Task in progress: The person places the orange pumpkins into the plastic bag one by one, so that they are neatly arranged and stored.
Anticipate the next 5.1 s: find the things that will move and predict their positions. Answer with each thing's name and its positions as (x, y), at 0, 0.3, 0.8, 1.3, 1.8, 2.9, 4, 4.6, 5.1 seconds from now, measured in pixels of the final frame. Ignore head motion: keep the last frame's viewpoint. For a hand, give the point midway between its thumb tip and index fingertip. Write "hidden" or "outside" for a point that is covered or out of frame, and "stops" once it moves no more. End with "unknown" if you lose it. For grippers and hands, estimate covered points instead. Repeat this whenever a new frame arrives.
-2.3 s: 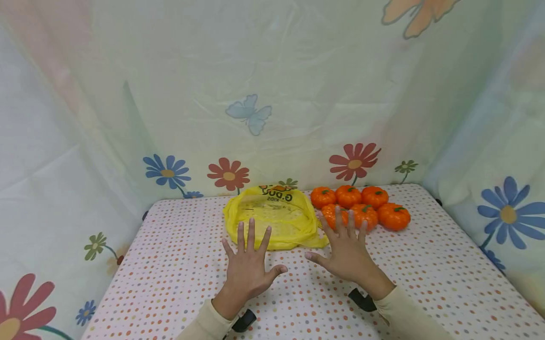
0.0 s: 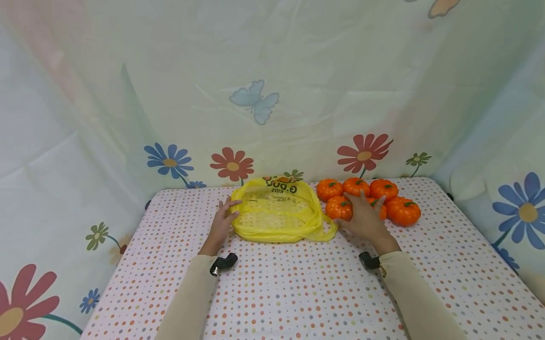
small orange pumpkin: (339, 209) (339, 205) (330, 203) (303, 199) (261, 196) (254, 197) stops
small orange pumpkin: (377, 211) (377, 211) (377, 211) (377, 211) (377, 211) (377, 211) (377, 211) (366, 212) (364, 211)
right hand: (352, 208) (351, 206) (340, 204) (313, 199) (274, 194) (267, 195) (391, 203) (383, 209) (381, 208)

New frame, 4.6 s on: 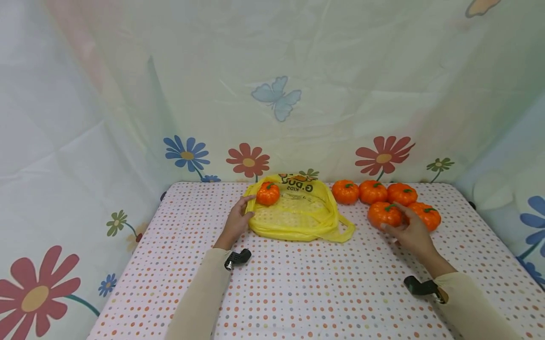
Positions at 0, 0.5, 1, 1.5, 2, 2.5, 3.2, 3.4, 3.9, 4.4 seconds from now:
small orange pumpkin: (384, 215) (382, 214) (382, 215) (332, 196) (294, 194) stops
right hand: (401, 214) (399, 212) (397, 212) (345, 194) (307, 190) (305, 190) (345, 192) (383, 195) (452, 210) (441, 214)

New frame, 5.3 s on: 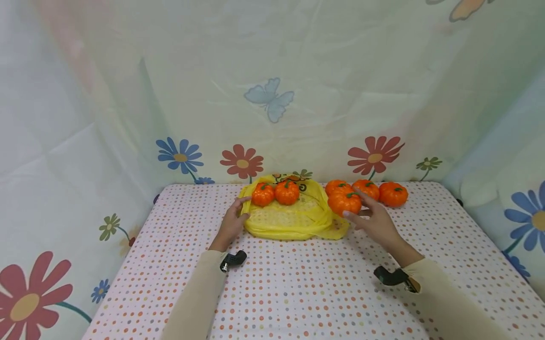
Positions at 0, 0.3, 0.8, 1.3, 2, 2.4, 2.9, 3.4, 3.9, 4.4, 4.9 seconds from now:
small orange pumpkin: (344, 201) (317, 198) (313, 197) stops
small orange pumpkin: (336, 187) (336, 187) (336, 187) (336, 187) (336, 187) (336, 187) (337, 188) (339, 186) (311, 180) (269, 209) (263, 213)
right hand: (361, 199) (332, 197) (328, 196) (326, 196) (354, 186) (356, 181) (350, 186) (352, 184) (325, 183) (281, 208) (274, 214)

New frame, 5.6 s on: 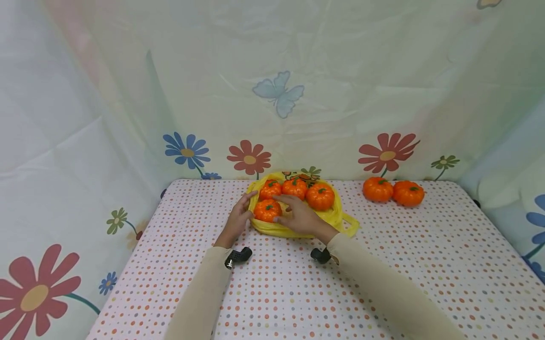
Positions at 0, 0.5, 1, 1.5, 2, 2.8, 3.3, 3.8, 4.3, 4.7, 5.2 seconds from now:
small orange pumpkin: (378, 190) (378, 190) (377, 187) (375, 186) (375, 187) (344, 187) (315, 196) (296, 212) stops
right hand: (286, 207) (377, 177) (392, 184) (390, 185) (392, 185) (360, 186) (328, 196) (309, 211) (308, 214) (314, 211) (313, 212)

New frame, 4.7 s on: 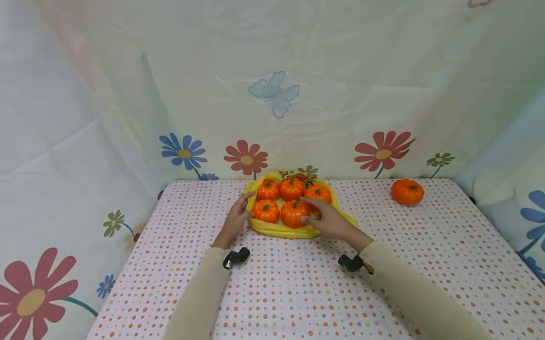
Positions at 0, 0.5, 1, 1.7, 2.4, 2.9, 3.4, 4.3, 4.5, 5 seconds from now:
small orange pumpkin: (407, 192) (407, 192) (407, 192) (407, 192) (407, 192) (407, 192) (407, 191) (353, 198) (333, 209) (319, 211)
right hand: (311, 210) (311, 211) (311, 211) (311, 211) (363, 190) (434, 187) (426, 189) (370, 197) (350, 207) (335, 210)

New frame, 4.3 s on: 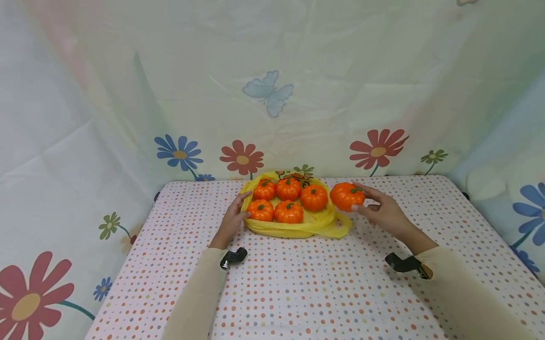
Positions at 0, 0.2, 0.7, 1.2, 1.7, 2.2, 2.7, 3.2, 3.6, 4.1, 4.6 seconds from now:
small orange pumpkin: (347, 196) (328, 207) (315, 210) (316, 211) (317, 213) (317, 213) (317, 213) (316, 216) (315, 216) (310, 216) hidden
right hand: (366, 195) (345, 205) (331, 209) (332, 210) (334, 212) (334, 214) (333, 214) (331, 216) (329, 216) (314, 206) (301, 206)

